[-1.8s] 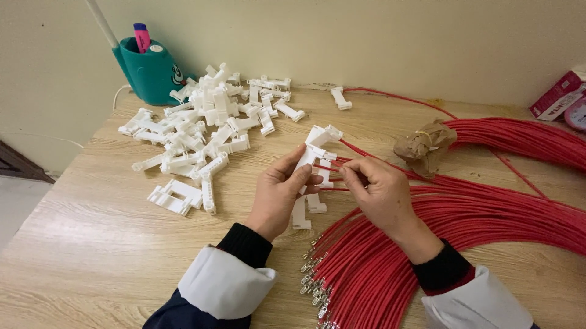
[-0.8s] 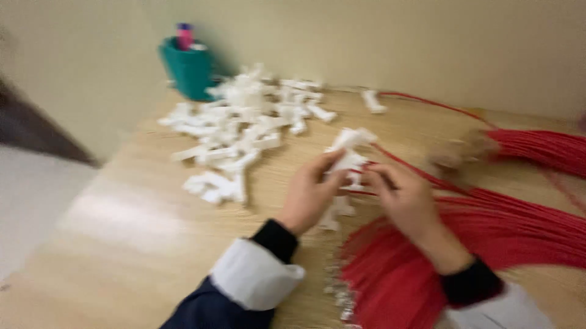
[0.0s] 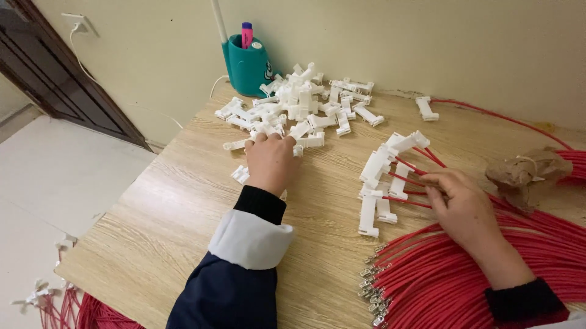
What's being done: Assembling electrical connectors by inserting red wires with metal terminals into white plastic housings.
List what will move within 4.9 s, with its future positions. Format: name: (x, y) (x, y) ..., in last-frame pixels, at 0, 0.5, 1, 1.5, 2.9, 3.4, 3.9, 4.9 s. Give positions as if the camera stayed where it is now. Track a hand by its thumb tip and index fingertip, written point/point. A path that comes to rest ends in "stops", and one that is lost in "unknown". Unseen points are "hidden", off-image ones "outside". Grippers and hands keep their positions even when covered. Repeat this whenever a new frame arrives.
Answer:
white plastic connector housing: hidden hidden (382, 154) (407, 180) (370, 170) (372, 174) (377, 180) (382, 171)
red wire with metal terminal: hidden hidden hidden hidden hidden hidden (394, 249) (411, 168)
left hand: (298, 158)/(289, 149) (292, 151)/(294, 144) (378, 166)/(386, 145) (416, 206)/(408, 150) (370, 152)/(377, 157) (374, 156)/(381, 163) (383, 162)/(390, 169) (385, 164)/(394, 163)
right hand: (430, 189)/(423, 180) (429, 188)/(421, 180) (414, 190)/(425, 158) (430, 181)/(428, 156) (397, 213)/(396, 205) (400, 233)/(404, 231) (397, 242)/(399, 236) (416, 182)/(411, 179)

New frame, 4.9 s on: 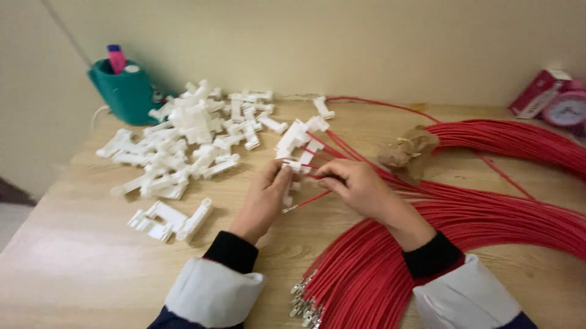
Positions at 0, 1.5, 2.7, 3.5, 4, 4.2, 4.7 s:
white plastic connector housing: (290, 175) (282, 182) (285, 176) (296, 176) (297, 138) (302, 124) (304, 139)
red wire with metal terminal: (312, 168) (299, 175) (300, 175) (305, 178) (317, 154) (327, 140) (330, 157)
white plastic connector housing: (195, 219) (195, 219) (195, 219) (195, 219) (195, 219) (207, 214) (240, 201)
left hand: (290, 169)/(299, 165) (282, 165)/(293, 155) (287, 164)/(295, 154) (295, 174)/(301, 159) (275, 165)/(268, 140) (221, 197)/(209, 166) (220, 208)/(226, 191)
right hand: (319, 180)/(315, 178) (331, 173)/(329, 174) (325, 176)/(325, 177) (320, 181)/(320, 182) (349, 159)/(341, 149) (364, 158)/(350, 139) (322, 197)/(310, 169)

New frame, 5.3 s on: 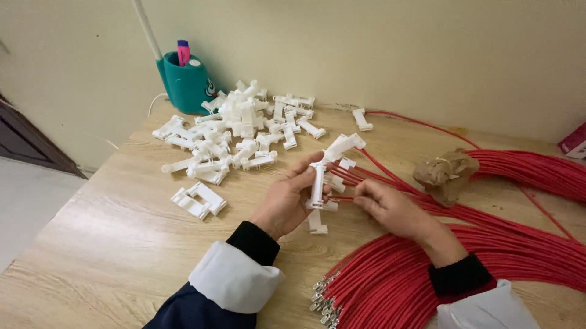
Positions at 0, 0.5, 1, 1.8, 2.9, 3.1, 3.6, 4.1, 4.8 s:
white plastic connector housing: (318, 185) (320, 176) (335, 179) (324, 179) (333, 182) (335, 181) (342, 151) (335, 147) (335, 147)
red wire with metal terminal: (348, 199) (353, 188) (351, 195) (352, 179) (353, 186) (353, 185) (372, 164) (367, 162) (373, 165)
white plastic connector housing: (209, 196) (209, 196) (209, 196) (209, 196) (209, 196) (209, 196) (209, 196) (209, 196) (252, 218)
left hand: (313, 170)/(322, 155) (317, 173)/(310, 155) (336, 185)/(320, 183) (320, 177)/(321, 162) (334, 188)/(332, 163) (336, 189)/(334, 162) (249, 149)/(250, 124) (224, 226)/(215, 187) (268, 228)/(253, 214)
right hand: (357, 201)/(354, 201) (370, 194)/(362, 191) (360, 194)/(354, 198) (366, 182)/(361, 183) (362, 184)/(355, 185) (362, 184)/(355, 184) (391, 178)/(384, 165) (392, 181)/(380, 167) (344, 265)/(346, 256)

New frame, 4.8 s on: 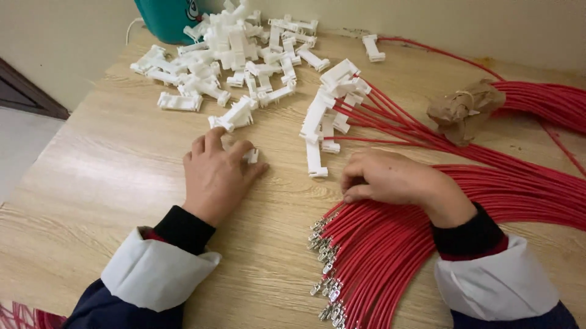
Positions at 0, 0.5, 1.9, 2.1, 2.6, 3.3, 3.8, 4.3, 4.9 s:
white plastic connector housing: (249, 155) (283, 120) (321, 118) (320, 116) (321, 115) (323, 111) (331, 113) (350, 45) (333, 51)
red wire with metal terminal: (339, 207) (346, 162) (347, 98) (349, 95) (353, 97) (353, 102) (355, 104) (378, 68) (371, 74)
white plastic connector housing: (209, 171) (209, 171) (209, 171) (209, 171) (209, 171) (209, 171) (209, 171) (209, 171) (229, 151)
left hand: (265, 165)/(249, 151) (303, 119)/(287, 116) (320, 124)/(320, 99) (317, 122)/(314, 92) (318, 123)/(316, 101) (319, 122)/(317, 99) (330, 130)/(327, 103) (222, 167)/(228, 130) (242, 160)/(253, 141)
right hand: (344, 201)/(347, 193) (348, 156)/(353, 162) (364, 112)/(361, 111) (365, 115)/(360, 115) (366, 120)/(359, 120) (360, 123)/(355, 122) (355, 121)/(350, 118) (405, 110)/(395, 94) (387, 107)/(378, 92)

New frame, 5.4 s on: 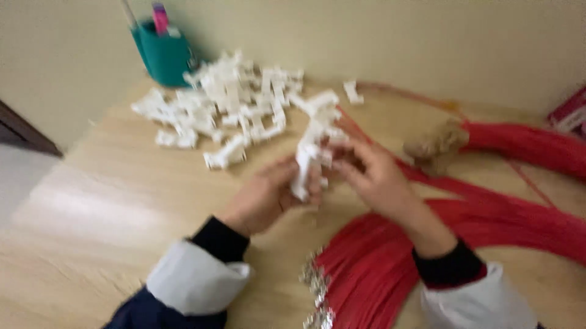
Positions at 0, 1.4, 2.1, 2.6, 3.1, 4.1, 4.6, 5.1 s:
white plastic connector housing: (305, 170) (301, 174) (304, 175) (300, 173) (303, 173) (306, 168) (314, 169) (344, 111)
red wire with metal terminal: hidden (330, 194) (340, 172) (335, 161) (333, 161) (334, 161) (333, 163) (368, 121)
left hand: (299, 164)/(317, 155) (305, 174)/(313, 160) (313, 180)/(316, 165) (306, 170)/(307, 149) (303, 172)/(304, 149) (312, 178)/(305, 153) (321, 183)/(314, 157) (296, 178)/(297, 168)
right hand: (329, 165)/(326, 147) (349, 190)/(344, 191) (357, 168)/(350, 172) (352, 160)/(351, 169) (350, 164)/(351, 174) (348, 169)/(345, 176) (342, 168)/(340, 175) (383, 143)/(375, 132)

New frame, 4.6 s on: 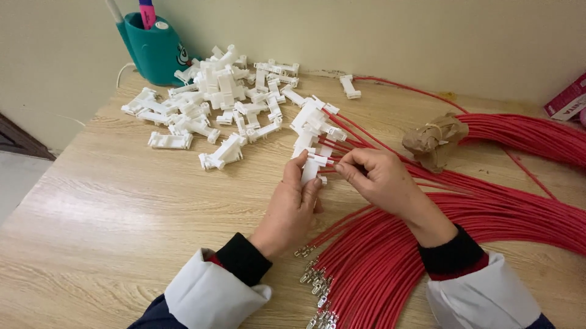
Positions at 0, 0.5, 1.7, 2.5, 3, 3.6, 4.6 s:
white plastic connector housing: (312, 168) (341, 106) (335, 110) stops
red wire with metal terminal: (331, 162) (366, 116) (363, 127) stops
white plastic connector housing: (228, 148) (228, 148) (260, 147) (295, 160) stops
red wire with metal terminal: (341, 222) (341, 222) (315, 223) (317, 181) (324, 167) (328, 154) (328, 155)
left hand: (319, 182)/(311, 155) (294, 177)/(294, 166) (253, 148)/(254, 123) (291, 160)/(295, 141) (306, 175)/(300, 153) (290, 163)/(292, 142) (294, 167)/(293, 140)
right hand: (340, 165)/(339, 173) (382, 138)/(372, 127) (327, 214)/(334, 213) (326, 182)/(316, 184) (333, 166)/(322, 164) (343, 160)/(340, 163) (346, 160)/(341, 165)

